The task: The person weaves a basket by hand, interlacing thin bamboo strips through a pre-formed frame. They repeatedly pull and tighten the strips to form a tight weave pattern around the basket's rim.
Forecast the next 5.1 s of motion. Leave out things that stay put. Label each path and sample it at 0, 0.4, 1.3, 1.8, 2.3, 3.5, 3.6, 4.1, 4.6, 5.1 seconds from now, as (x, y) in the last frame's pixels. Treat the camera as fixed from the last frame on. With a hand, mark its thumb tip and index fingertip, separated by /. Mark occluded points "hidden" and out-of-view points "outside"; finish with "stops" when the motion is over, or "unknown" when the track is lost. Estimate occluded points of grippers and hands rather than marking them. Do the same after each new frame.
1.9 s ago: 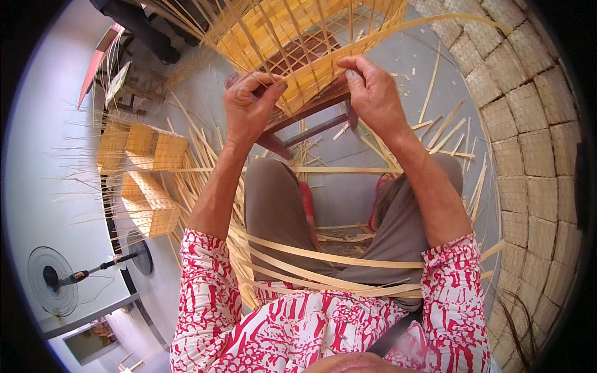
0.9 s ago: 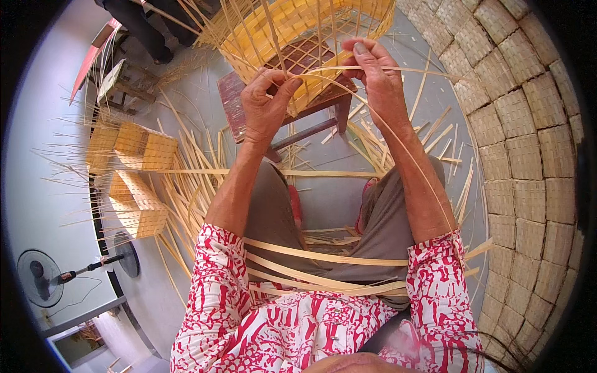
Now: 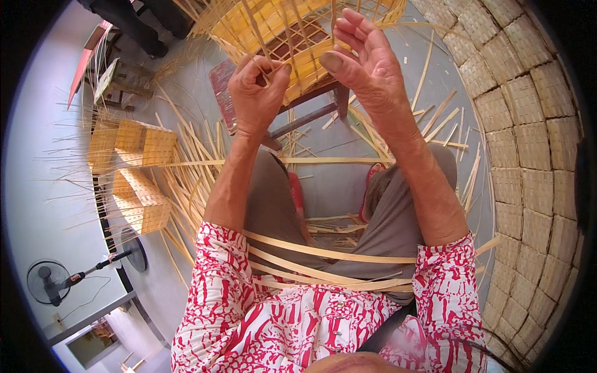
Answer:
partly woven yellow bamboo basket: (297, 35) (287, 48) (278, 33) (283, 25) (289, 30) (280, 21) (278, 23) (280, 27) (273, 39) (261, 55)
long thin bamboo weaving strips: (373, 26) (347, 49) (410, 96) (436, 23) (405, 41) (416, 94) (419, 100) (397, 33) (371, 51) (409, 81)
left hand: (286, 63)/(282, 66) (218, 86)/(211, 77) (291, 63)/(288, 56) (295, 41)/(290, 36) (284, 52)/(289, 34) (327, 40)/(323, 37) (325, 40)/(321, 37) (319, 24)/(319, 25) (252, 59)/(258, 52) (306, 72)/(303, 58)
right hand: (340, 42)/(347, 20) (367, 38)/(358, 45) (317, 47)/(309, 20) (315, 53)/(308, 45) (380, 65)/(372, 54) outside (377, 3)/outside (434, 28)/(416, 28) (358, 46)/(367, 28) (323, 72)/(323, 69)

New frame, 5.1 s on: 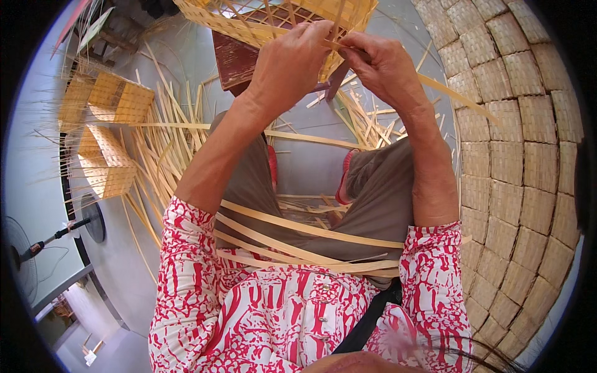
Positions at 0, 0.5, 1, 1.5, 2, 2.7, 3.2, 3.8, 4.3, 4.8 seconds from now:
partly woven yellow bamboo basket: (285, 17) (280, 17) (284, 28) (295, 40) (276, 7) outside outside outside (294, 2) outside
long thin bamboo weaving strips: (424, 80) (425, 73) (420, 73) (311, 66) (421, 47) (380, 93) (385, 106) (395, 17) (388, 22) (381, 25)
left hand: (326, 45)/(328, 31) (322, 37)/(320, 32) (310, 59)/(310, 53) (289, 71)/(293, 66) (267, 51)/(262, 50) (291, 45)/(287, 36) (291, 42)/(289, 34) (292, 43)/(288, 33) (297, 39)/(293, 33) (293, 40)/(288, 39)
right hand: (343, 50)/(341, 47) (336, 44)/(338, 42) (338, 57)/(343, 53) (313, 63)/(345, 55) (346, 45)/(342, 32) (311, 28)/(294, 6) (332, 13)/outside outside (415, 11)/(396, 7) (418, 21)/(400, 14)

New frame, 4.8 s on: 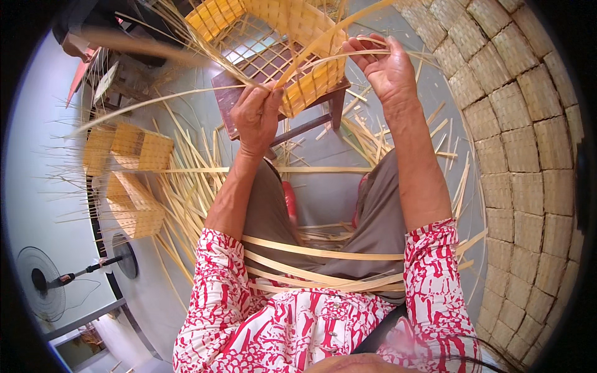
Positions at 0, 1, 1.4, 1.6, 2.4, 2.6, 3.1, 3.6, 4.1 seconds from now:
partly woven yellow bamboo basket: (275, 47) (276, 73) (265, 67) (267, 73) (267, 54) (268, 63) (263, 69) (267, 82) (256, 89)
long thin bamboo weaving strips: (354, 53) (326, 72) (318, 78) (315, 82) (326, 75) (320, 75) (383, 73) (381, 80) (269, 113)
left hand: (280, 88)/(276, 88) (236, 98)/(235, 87) (224, 87)/(193, 75) (214, 77)/(196, 65) (255, 121)/(252, 117) (283, 107)/(280, 92) (292, 83)/(287, 77) (288, 107)/(285, 101) (260, 120)/(260, 115)
right hand: (389, 37)/(371, 35) (343, 71)/(339, 67) (332, 78)/(328, 76) (330, 84)/(324, 81) (332, 79)/(330, 77) (328, 76)/(325, 74) (310, 82)/(307, 80) (302, 98)/(316, 88) (274, 111)/(300, 97)

